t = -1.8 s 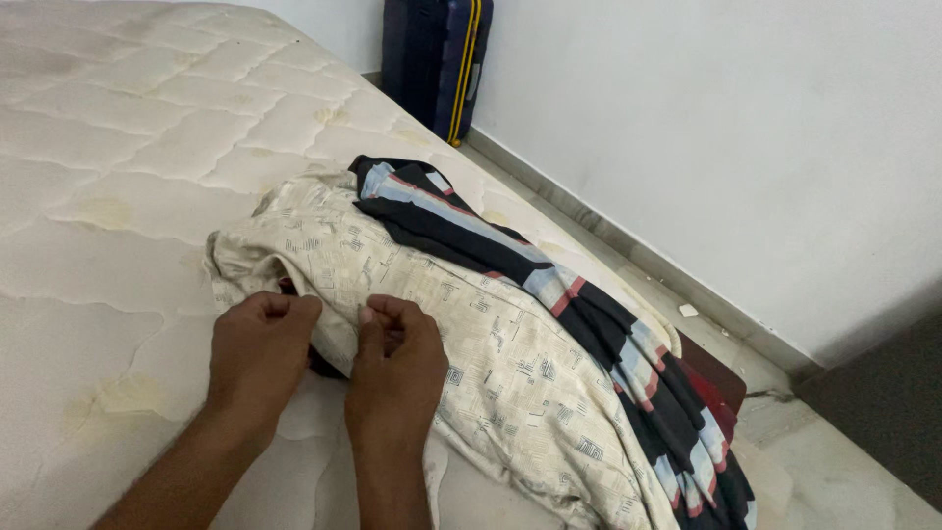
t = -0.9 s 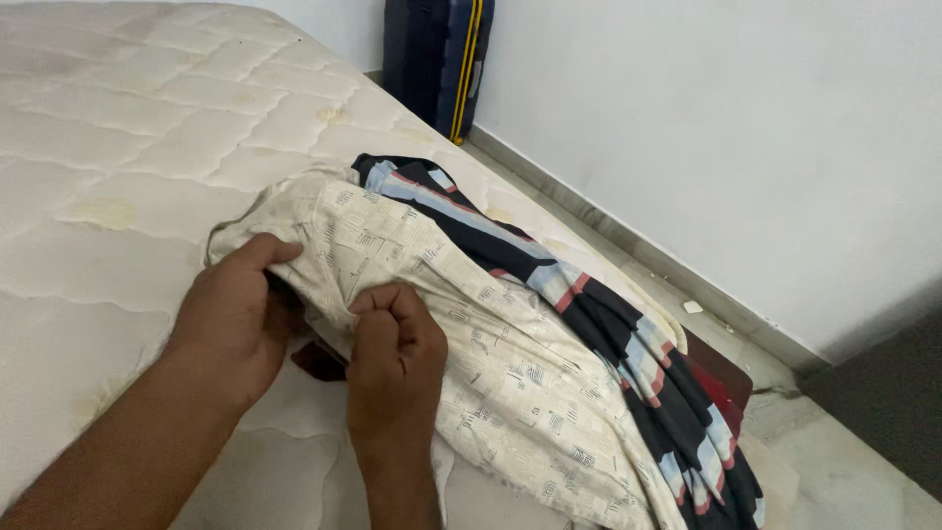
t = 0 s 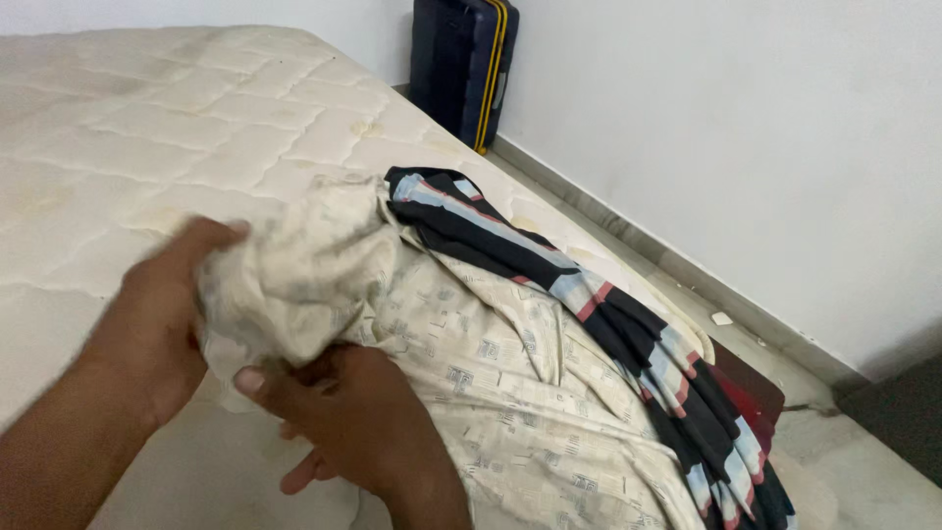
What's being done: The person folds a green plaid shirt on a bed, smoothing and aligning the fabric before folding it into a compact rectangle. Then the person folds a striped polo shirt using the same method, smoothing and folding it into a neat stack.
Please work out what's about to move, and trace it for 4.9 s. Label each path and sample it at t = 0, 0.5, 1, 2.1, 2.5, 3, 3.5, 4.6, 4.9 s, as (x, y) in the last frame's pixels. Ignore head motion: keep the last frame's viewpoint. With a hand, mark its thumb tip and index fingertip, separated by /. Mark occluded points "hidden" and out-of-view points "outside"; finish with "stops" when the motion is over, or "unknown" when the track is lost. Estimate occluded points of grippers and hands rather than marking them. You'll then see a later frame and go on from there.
cream patterned shirt: (456, 353) (416, 381) (421, 371) hidden hidden hidden hidden hidden hidden
left hand: (247, 232)/(268, 253) (277, 421)/(250, 398) (279, 441)/(260, 400) unknown
right hand: (250, 363)/(284, 393) (500, 303)/(529, 261) (497, 267)/(519, 270) unknown

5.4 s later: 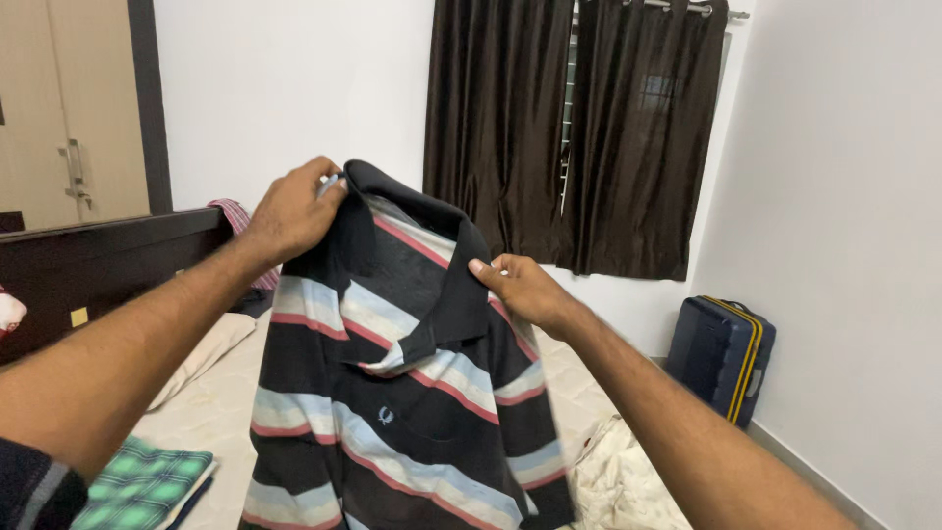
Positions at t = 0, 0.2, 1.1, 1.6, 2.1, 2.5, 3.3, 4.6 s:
black striped polo shirt: (397, 383) (407, 387) (408, 391) (414, 376) (422, 370) (421, 367) (440, 322) (443, 328)
left hand: (343, 181)/(335, 175) (340, 189)/(332, 183) (345, 246)/(336, 243) (361, 262)/(352, 258) (368, 278)/(359, 276) (371, 283)/(359, 287) (361, 191)/(352, 218) (354, 216)/(354, 241)
right hand: (472, 263)/(480, 285) (469, 265)/(470, 288) (477, 295)/(489, 302) (480, 313)/(493, 325) (478, 321)/(487, 333) (484, 321)/(497, 337) (518, 229)/(528, 254) (516, 239)/(522, 249)

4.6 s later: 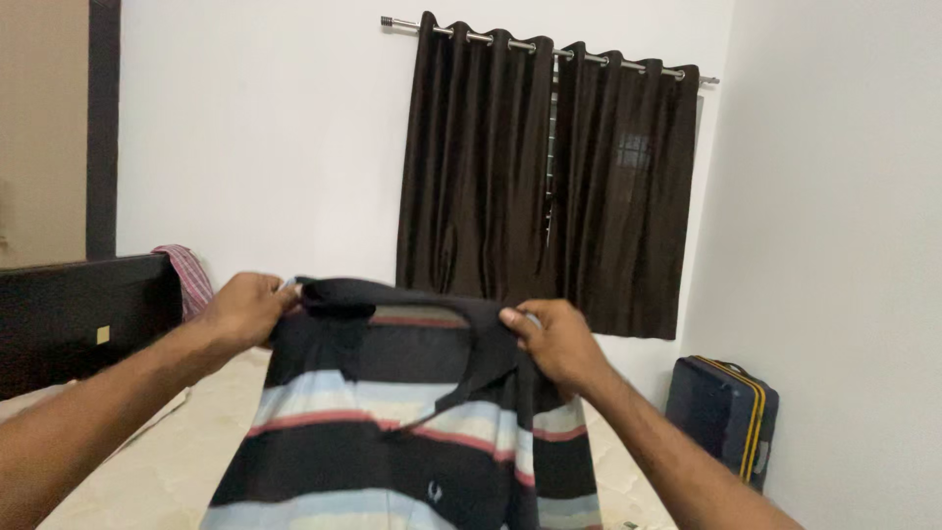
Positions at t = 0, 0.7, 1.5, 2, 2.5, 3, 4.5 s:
black striped polo shirt: (412, 427) (409, 401) (407, 437) (402, 411) (381, 381) (370, 445) outside
left hand: (304, 282)/(303, 313) (317, 248)/(299, 262) (306, 297)/(270, 325) (300, 224)/(280, 262) (276, 179)/(251, 170) (209, 298)/(182, 309) outside
right hand: (504, 313)/(510, 324) (542, 254)/(548, 293) (547, 299)/(554, 325) (546, 273)/(541, 288) (579, 238)/(578, 242) (577, 306)/(587, 336) outside

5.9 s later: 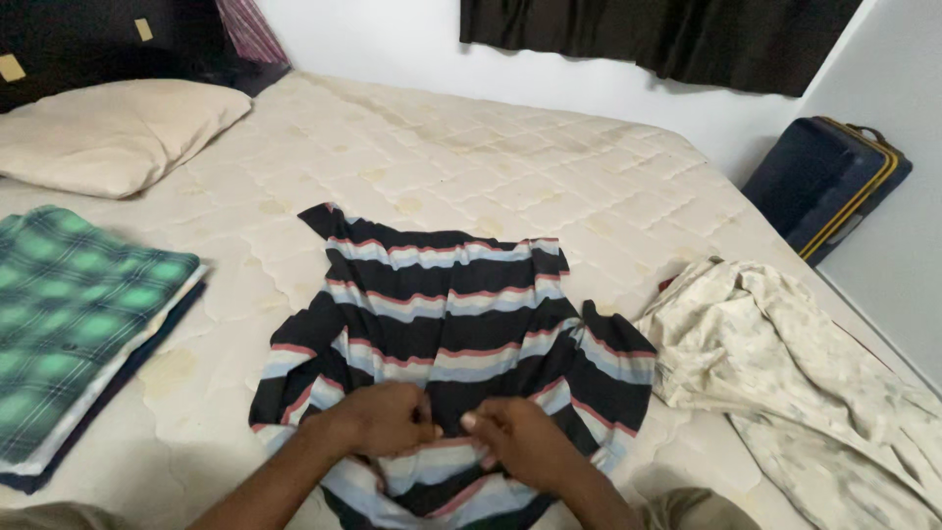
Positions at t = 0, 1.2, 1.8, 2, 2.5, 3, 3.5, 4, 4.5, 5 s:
black striped polo shirt: (453, 361) (448, 304) (450, 289) (445, 280) (455, 263) (456, 271) (463, 257) (449, 291) (461, 289) (447, 293)
left hand: (429, 433)/(418, 435) (384, 254)/(402, 197) (384, 216)/(370, 205) (349, 211)/(330, 194) (366, 156)/(353, 148) (352, 171)/(344, 150) (387, 147)/(360, 117) (436, 253)/(415, 219) (427, 224)/(409, 198) (388, 304)/(362, 265)
right hand: (465, 421)/(476, 443) (502, 258)/(509, 250) (520, 229)/(529, 226) (528, 203)/(543, 210) (555, 199)/(571, 195) (556, 189)/(562, 191) (604, 140)/(612, 115) (486, 259)/(505, 215) (516, 225)/(540, 202) (490, 304)/(512, 275)

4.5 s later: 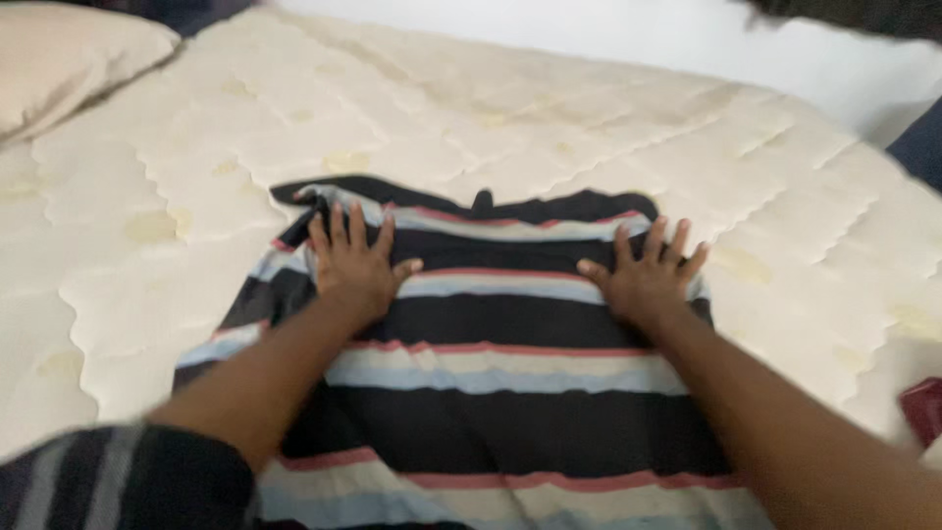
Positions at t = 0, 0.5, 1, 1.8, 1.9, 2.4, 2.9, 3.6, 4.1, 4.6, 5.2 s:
black striped polo shirt: (478, 375) (449, 461) outside (406, 527) (431, 490) (448, 513) outside hidden hidden hidden hidden
left hand: (422, 260)/(393, 209) (309, 490)/(263, 383) outside (185, 517)/(165, 423) (204, 497)/(172, 420) (198, 464)/(149, 437) outside/(43, 351) unknown
right hand: (580, 264)/(622, 223) (548, 501)/(593, 411) outside (588, 471)/(611, 406) (626, 445)/(671, 385) (647, 477)/(693, 462) (751, 373)/(724, 371) unknown

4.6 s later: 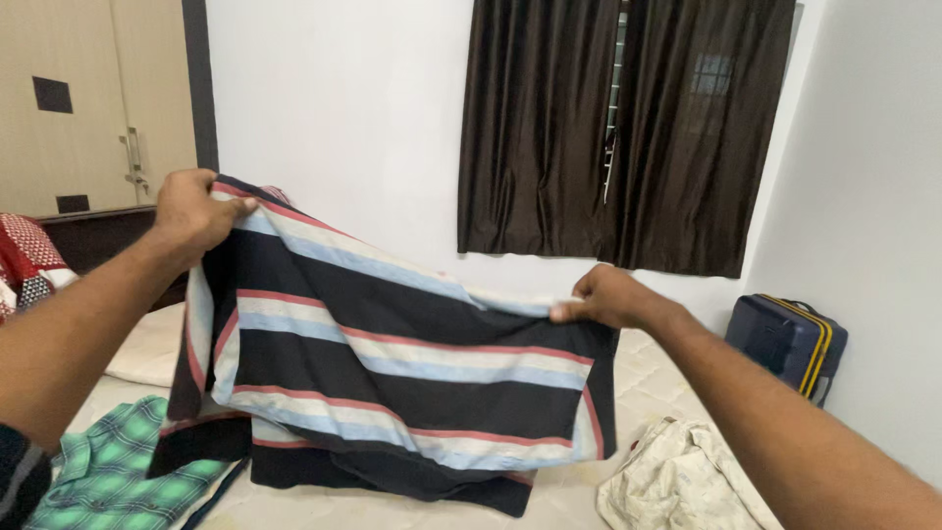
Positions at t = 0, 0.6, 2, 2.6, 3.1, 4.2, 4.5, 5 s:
black striped polo shirt: (390, 361) (406, 386) (420, 389) (428, 366) (416, 443) (419, 360) (436, 368) (424, 382)
left hand: (251, 205)/(238, 199) (323, 211)/(308, 193) (432, 283)/(466, 232) (326, 300)/(335, 310) (422, 313)/(431, 310) (375, 240)/(377, 242) (415, 204)/(401, 223) (408, 211)/(415, 226)
right hand: (557, 322)/(576, 315) (547, 251)/(522, 238) (445, 249)/(454, 253) (561, 190)/(553, 205) (442, 303)/(438, 295) (496, 225)/(502, 226) (490, 189)/(474, 206) (440, 253)/(473, 222)

